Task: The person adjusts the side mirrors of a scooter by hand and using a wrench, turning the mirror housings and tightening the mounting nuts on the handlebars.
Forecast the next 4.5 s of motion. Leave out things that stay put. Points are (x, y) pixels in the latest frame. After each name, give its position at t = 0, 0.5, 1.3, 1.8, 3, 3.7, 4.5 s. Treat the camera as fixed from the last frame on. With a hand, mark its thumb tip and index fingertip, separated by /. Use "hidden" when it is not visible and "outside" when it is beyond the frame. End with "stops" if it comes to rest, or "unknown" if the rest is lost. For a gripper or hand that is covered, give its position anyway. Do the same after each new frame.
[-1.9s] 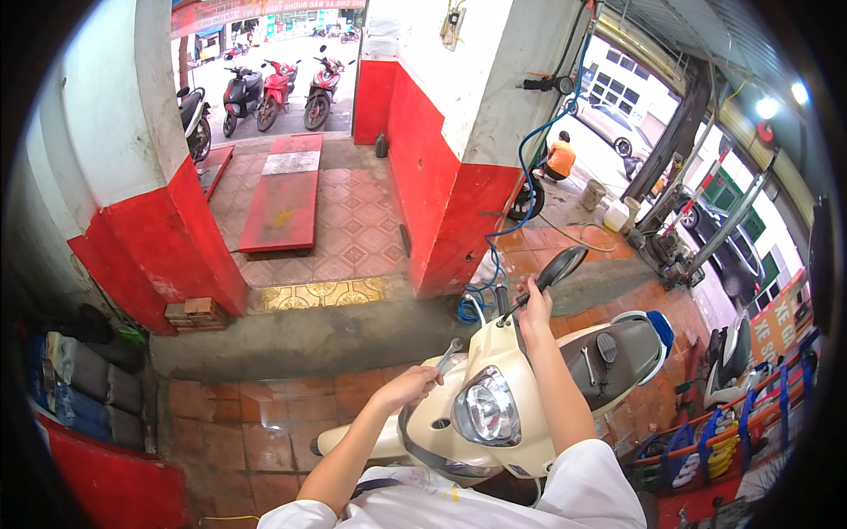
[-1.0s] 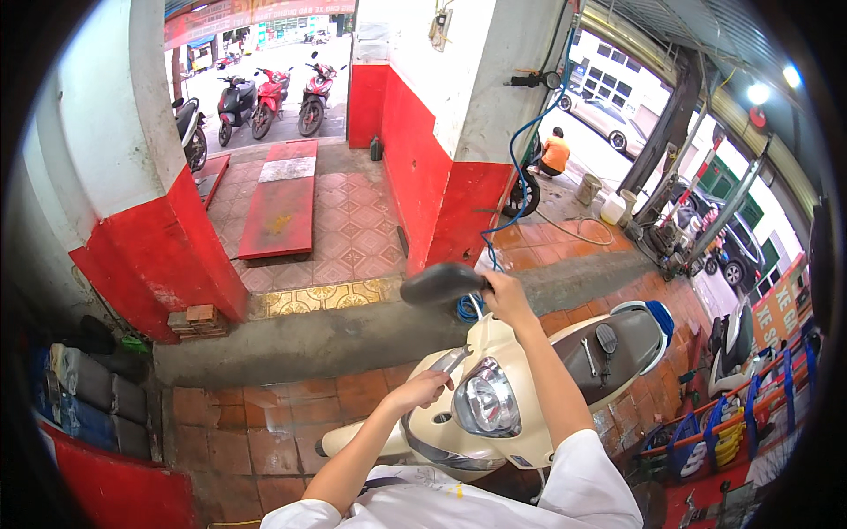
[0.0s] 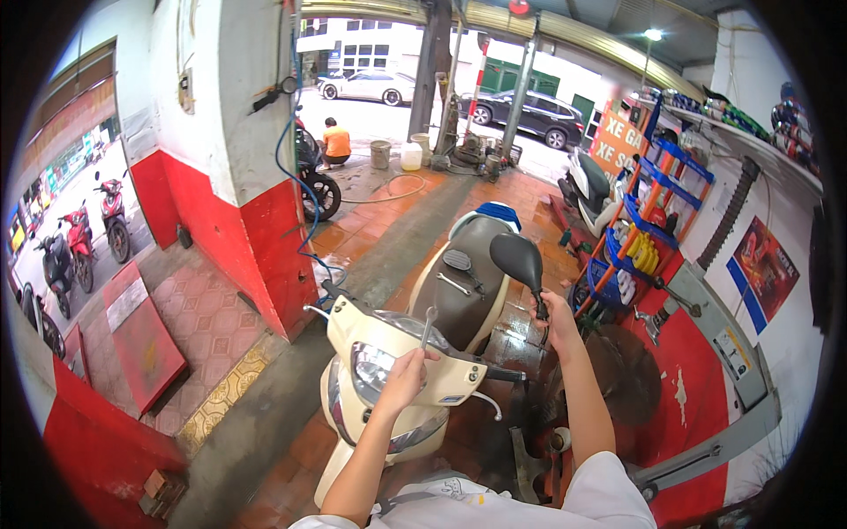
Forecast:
black side mirror: (517, 262) (505, 268) (477, 249) stops
silver combination wrench: (426, 332) (481, 284) (464, 282) (465, 290) (449, 290) stops
longer silver combination wrench: (453, 283) (453, 283) (453, 283) (453, 283) (453, 283) (449, 285) (466, 297)
left hand: (420, 350)/(436, 361) (472, 300)/(473, 311) (460, 297)/(460, 304) (459, 309)/(456, 312) (453, 301)/(447, 301) (458, 308)/(454, 308) (457, 292)/(444, 291)
right hand: (544, 293)/(536, 295) (510, 289)/(508, 290) (479, 271)/(479, 273) (471, 278)/(469, 276) (459, 304)/(456, 309) (457, 297)/(462, 295) (481, 303)/(478, 309)

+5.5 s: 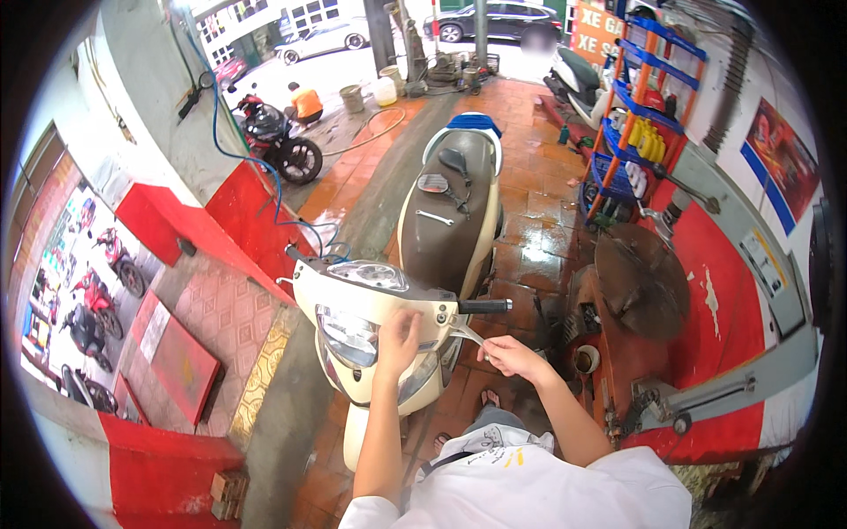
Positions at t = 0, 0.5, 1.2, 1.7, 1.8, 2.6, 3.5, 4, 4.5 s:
longer silver combination wrench: (478, 340) (460, 345) (460, 345) (468, 343) (465, 344) (462, 344) (463, 341) (474, 347) (480, 344)
left hand: (414, 316)/(417, 315) (414, 317)/(416, 316) (450, 350)/(463, 349) (462, 331)/(479, 342) (466, 331)/(479, 339) (488, 288)/(494, 302) (495, 292)/(494, 304) (490, 301)/(494, 310) (463, 354)/(461, 349)
right hand: (485, 343)/(483, 361) (465, 346)/(460, 364) (453, 348)/(460, 361) (464, 343)/(465, 356) (462, 342)/(464, 355) (453, 339)/(472, 354) (470, 379)/(476, 358) (473, 376)/(485, 353) (472, 346)/(459, 351)

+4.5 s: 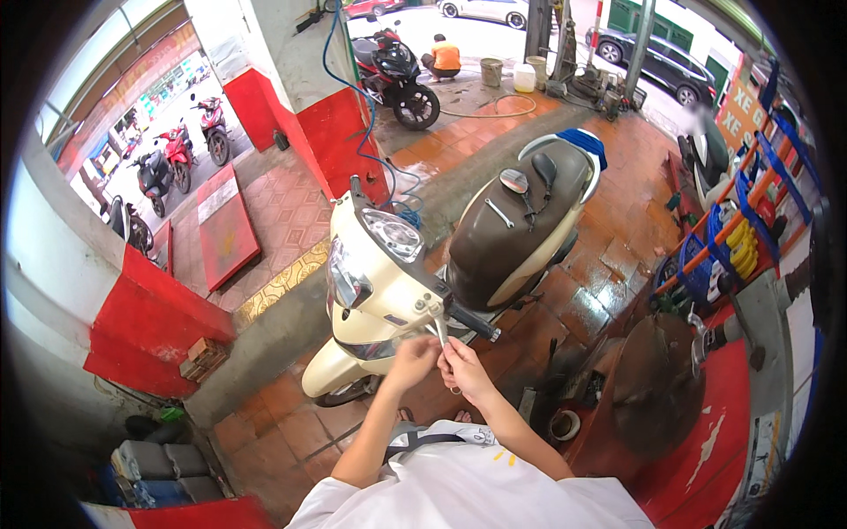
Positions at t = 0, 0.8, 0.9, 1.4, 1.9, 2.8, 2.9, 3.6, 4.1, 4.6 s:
longer silver combination wrench: (445, 346) (444, 349) (442, 348) (439, 344) (429, 354) (425, 340) (422, 345) (415, 342) (451, 341) (451, 286)
left hand: (438, 348)/(441, 343) (424, 312)/(425, 301) (422, 310)/(423, 301) (425, 312)/(427, 300) (428, 312)/(433, 300) (424, 301)/(431, 298) (425, 303)/(432, 299) (429, 306)/(433, 300) (428, 306)/(431, 300) (436, 306)/(434, 299)
right hand: (446, 345)/(433, 343) (444, 348)/(429, 349) (443, 348)/(429, 351) (440, 347)/(424, 347) (429, 357)/(417, 351) (427, 342)/(412, 339) (424, 345)/(409, 342) (413, 342)/(402, 342) (447, 337)/(435, 348) (454, 288)/(460, 294)

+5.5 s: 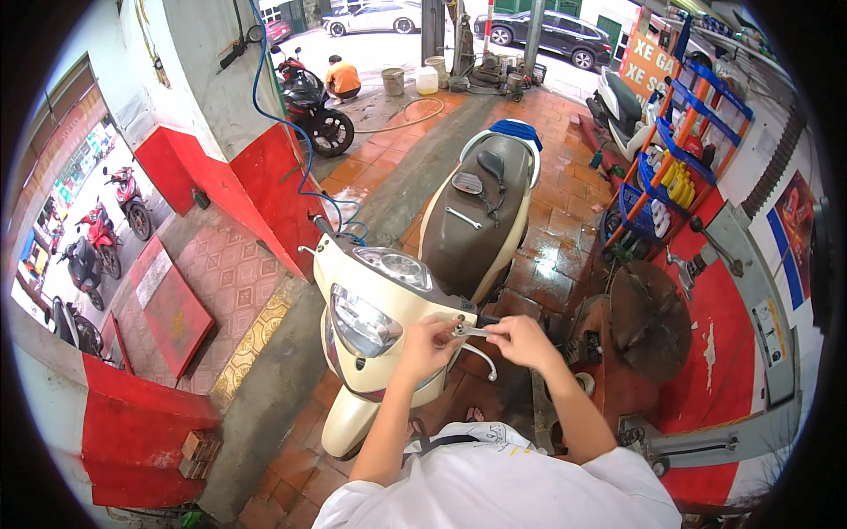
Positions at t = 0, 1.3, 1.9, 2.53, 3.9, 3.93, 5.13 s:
longer silver combination wrench: (487, 335) (500, 330) (504, 316) (495, 329) stops
right hand: (492, 339)/(488, 332) (501, 340)/(485, 329) (505, 319)/(499, 323) (488, 326)/(480, 314) (486, 330)/(477, 315) (486, 330)/(477, 315) (492, 327)/(486, 311)

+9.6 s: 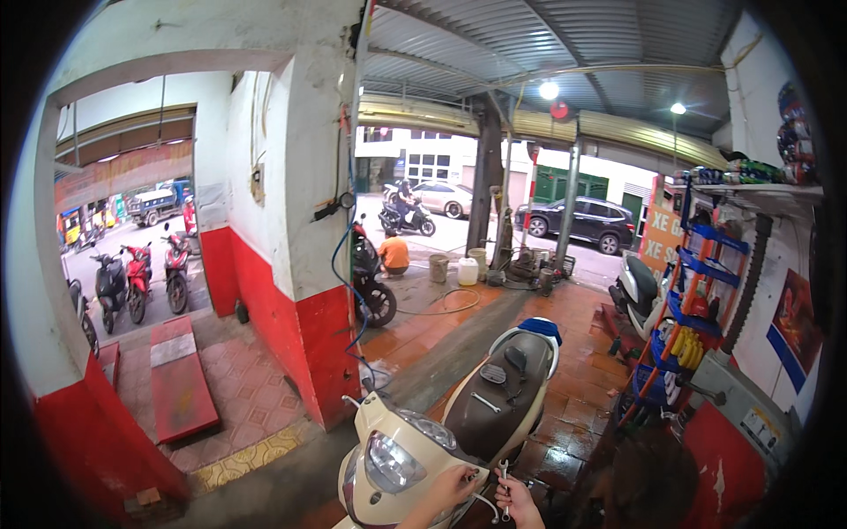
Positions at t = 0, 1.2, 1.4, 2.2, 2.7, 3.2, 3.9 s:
longer silver combination wrench: (504, 488) (502, 497) (495, 499) (555, 443) (503, 399) (499, 391) (422, 420)
small metal mirror mounting bolt: (472, 476) (478, 491) (476, 492) (532, 440) (494, 402) (491, 394) hidden
left hand: (478, 481)/(473, 472) (473, 487)/(474, 485) (472, 492)/(474, 489) (481, 453)/(478, 449) (475, 434)/(469, 432) (476, 433)/(472, 430) (425, 436)/(424, 432)
right hand: (501, 480)/(496, 472) (482, 495)/(483, 490) (473, 498)/(477, 495) (533, 444)/(537, 445) (496, 405)/(500, 406) (498, 391)/(499, 393) (425, 420)/(417, 417)

